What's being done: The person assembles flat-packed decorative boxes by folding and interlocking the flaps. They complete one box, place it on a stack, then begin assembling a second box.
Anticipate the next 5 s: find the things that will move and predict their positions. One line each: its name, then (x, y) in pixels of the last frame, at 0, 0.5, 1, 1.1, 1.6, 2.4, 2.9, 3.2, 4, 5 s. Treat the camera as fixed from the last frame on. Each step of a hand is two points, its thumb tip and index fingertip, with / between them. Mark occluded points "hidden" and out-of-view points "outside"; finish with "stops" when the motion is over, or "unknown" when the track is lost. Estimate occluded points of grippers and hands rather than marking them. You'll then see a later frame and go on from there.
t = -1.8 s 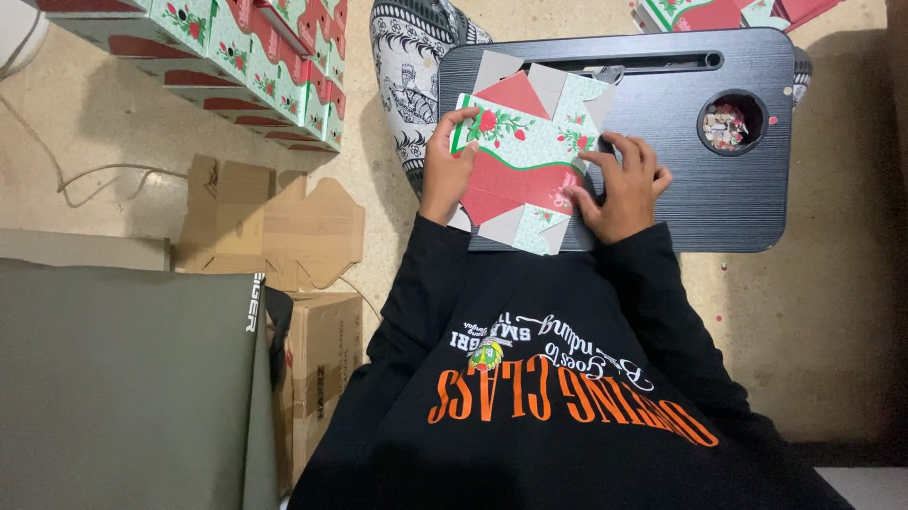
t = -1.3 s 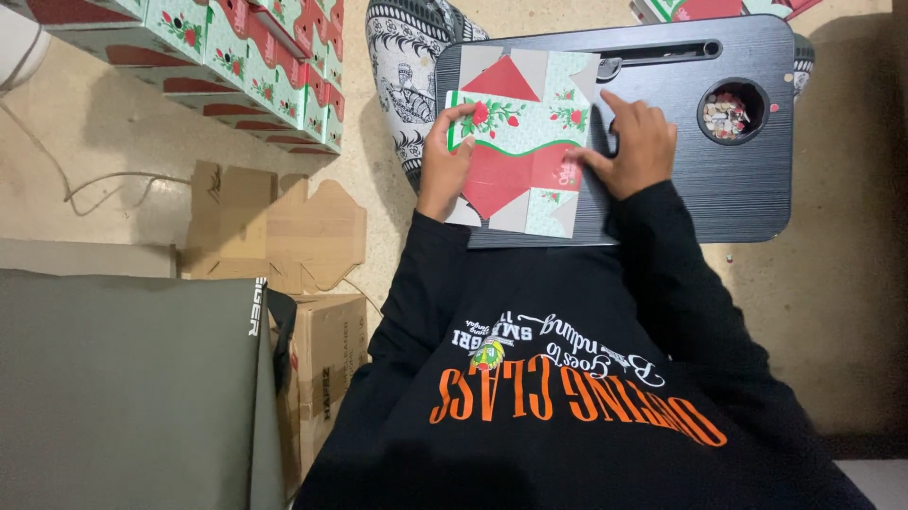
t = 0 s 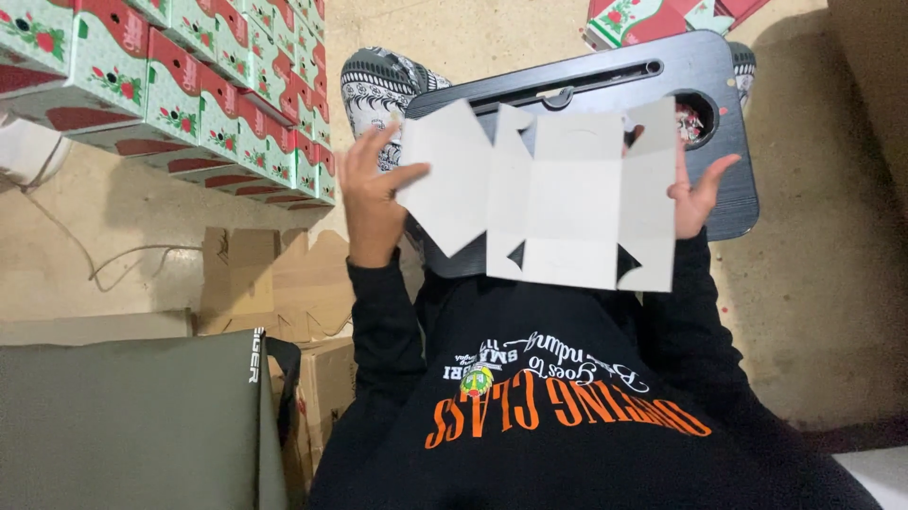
red and mint floral cardboard box blank: (546, 191) (517, 187) (504, 172) (502, 173) (502, 173) (501, 173) (501, 174) (501, 174) (502, 175) (591, 165)
left hand: (401, 170)/(423, 177) (510, 224)/(514, 180) (569, 234)/(563, 177) (571, 232)/(563, 174) (564, 247)/(560, 172) (567, 250)/(554, 170) (570, 251)/(553, 169) (565, 225)/(540, 162) (550, 238)/(547, 176) (623, 287)/(633, 172)
right hand: (736, 156)/(663, 108) (702, 180)/(690, 103) (635, 141)/(576, 135) (635, 148)/(603, 190) (579, 197)/(588, 235) (570, 233)/(597, 266) (580, 152)/(593, 190) (584, 180)/(592, 216) (616, 191)/(617, 178) (670, 245)/(658, 160)

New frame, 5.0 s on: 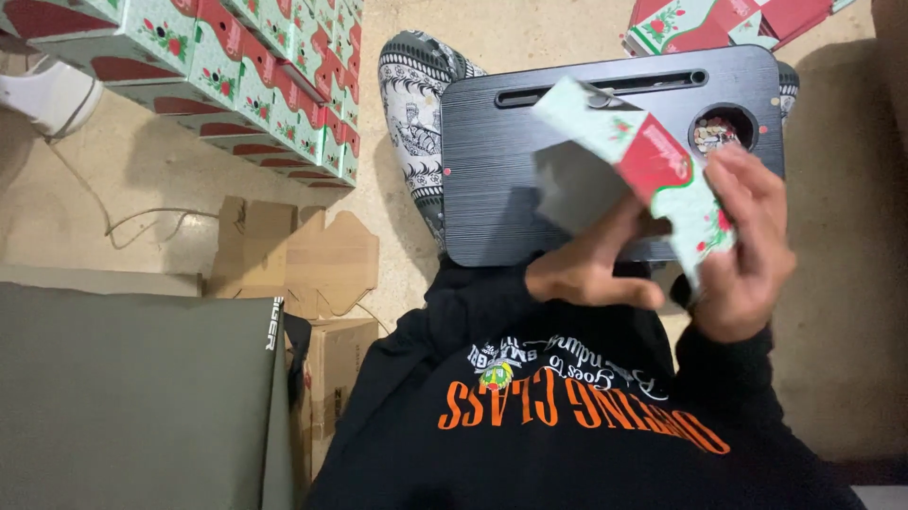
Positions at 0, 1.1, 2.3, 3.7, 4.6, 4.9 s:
red and mint floral cardboard box blank: (638, 170) (551, 180) (519, 203) (554, 249) (552, 238) (565, 236)
left hand: (656, 296)/(677, 182) (460, 201)/(448, 212) (451, 231)/(435, 221) (521, 226)/(506, 227) (531, 271)/(531, 196) (515, 242)/(520, 236)
right hand: (718, 257)/(711, 170) (512, 232)/(532, 174) (606, 268)/(652, 190) (627, 243)/(621, 237) (591, 242)/(588, 244) (620, 219)/(635, 182)

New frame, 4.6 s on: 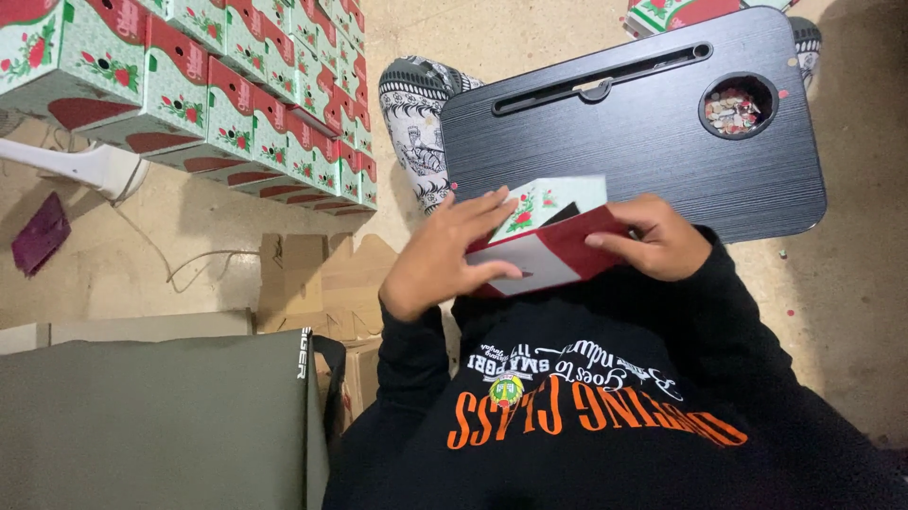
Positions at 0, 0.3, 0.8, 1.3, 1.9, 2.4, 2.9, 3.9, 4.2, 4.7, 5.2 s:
red and mint floral cardboard box blank: (546, 241) (559, 238) (565, 256) (561, 289) (555, 219) (530, 175) (515, 180) (546, 178) (524, 159) (534, 169) (546, 171)
left hand: (526, 277)/(519, 202) (510, 249)/(516, 242) (545, 273)/(542, 266) (547, 295)/(501, 288) (483, 215)/(475, 180) (489, 242)/(488, 207) (468, 232)/(489, 246) (548, 252)/(545, 210) (524, 236)/(543, 184) (517, 232)/(540, 194) (440, 215)/(422, 192)
right hand: (588, 240)/(586, 242) (613, 213)/(623, 175) (552, 276)/(598, 265) (578, 284)/(618, 276) (654, 211)/(674, 216) (624, 156)/(619, 175) (561, 216)/(559, 157) (566, 194)/(563, 152) (537, 238)/(582, 132) (549, 220)/(604, 125) (630, 184)/(637, 125)

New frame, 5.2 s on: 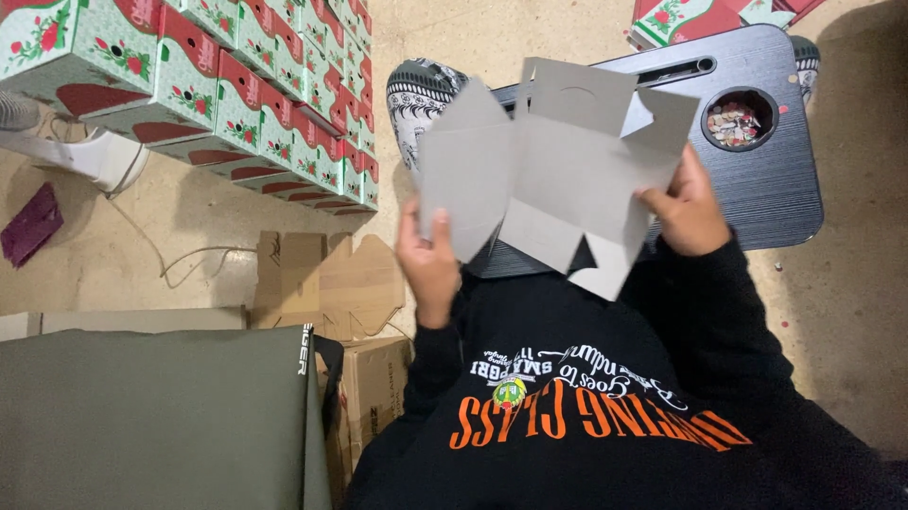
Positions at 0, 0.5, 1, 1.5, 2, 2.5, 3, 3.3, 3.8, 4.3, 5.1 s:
red and mint floral cardboard box blank: (553, 177) (552, 191) (555, 176) (602, 118) (580, 127) (579, 133) (575, 134) (579, 133) (586, 135) stops
left hand: (448, 216)/(430, 193) (465, 216)/(451, 190) (552, 257)/(564, 235) (563, 257)/(574, 234) (601, 206)/(576, 151) (589, 216)/(600, 186) (589, 219)/(600, 187) (583, 223)/(594, 187) (549, 250)/(566, 184) (549, 255)/(575, 216) (544, 256)/(573, 212)
right hand: (635, 192)/(643, 135) (660, 177)/(678, 128) (658, 177)/(691, 146) (661, 176)/(682, 172) (604, 230)/(605, 211) (592, 232)/(597, 220) (602, 249)/(601, 247) (614, 259)/(606, 251) (617, 239)/(603, 219) (586, 251)/(575, 240) (572, 234)/(601, 177)

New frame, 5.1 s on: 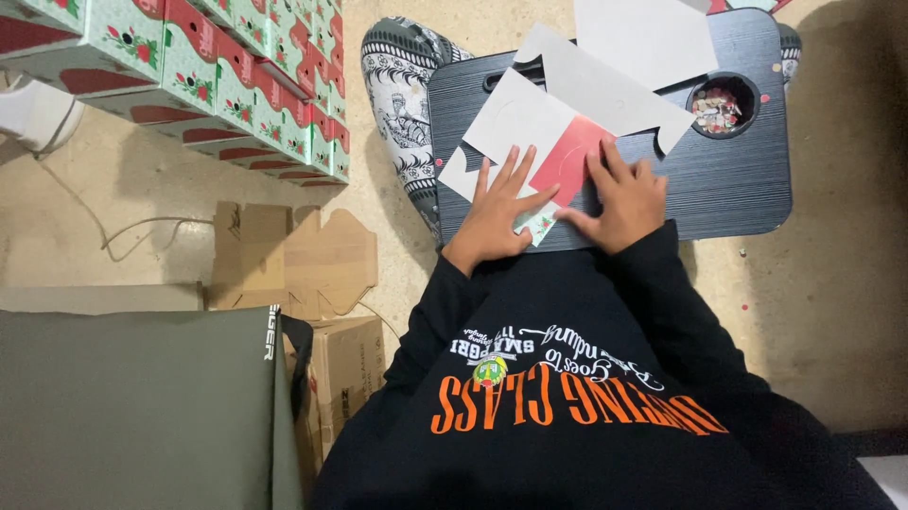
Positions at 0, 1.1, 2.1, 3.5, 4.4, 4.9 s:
red and mint floral cardboard box blank: (579, 116) (557, 136) (559, 138) (551, 143) (538, 146) (530, 147)
left hand: (527, 235)/(559, 191) (565, 234)/(575, 189) (578, 242)/(584, 192) (578, 231)/(577, 177) (575, 227)/(572, 180) (575, 236)/(586, 193)
right hand: (559, 213)/(591, 154) (614, 241)/(619, 205) (580, 195)/(591, 201) (605, 193)/(605, 186) (619, 240)/(611, 210) (602, 212)/(598, 178)

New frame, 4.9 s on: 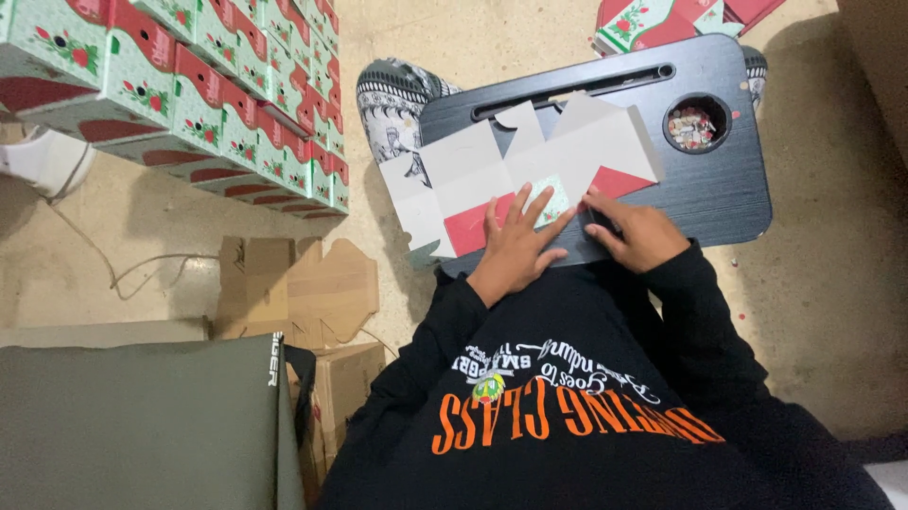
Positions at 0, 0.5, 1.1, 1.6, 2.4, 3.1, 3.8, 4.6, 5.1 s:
red and mint floral cardboard box blank: (518, 173) (518, 172) (512, 152) (501, 151) (509, 142) (507, 145) (542, 130) (561, 106) (585, 108)
left hand: (567, 254)/(574, 213) (567, 253)/(572, 215) (557, 231)/(539, 212) (571, 236)/(560, 206) (576, 248)/(564, 205) (581, 254)/(565, 202) (578, 256)/(563, 201) (538, 228)/(572, 222) (541, 235)/(565, 240)
right hand: (591, 230)/(585, 198) (625, 221)/(610, 186) (587, 258)/(579, 223) (607, 264)/(597, 263) (597, 255)/(578, 243) (625, 214)/(610, 198) (604, 251)/(604, 228) (607, 248)/(592, 216) (577, 241)/(571, 219)

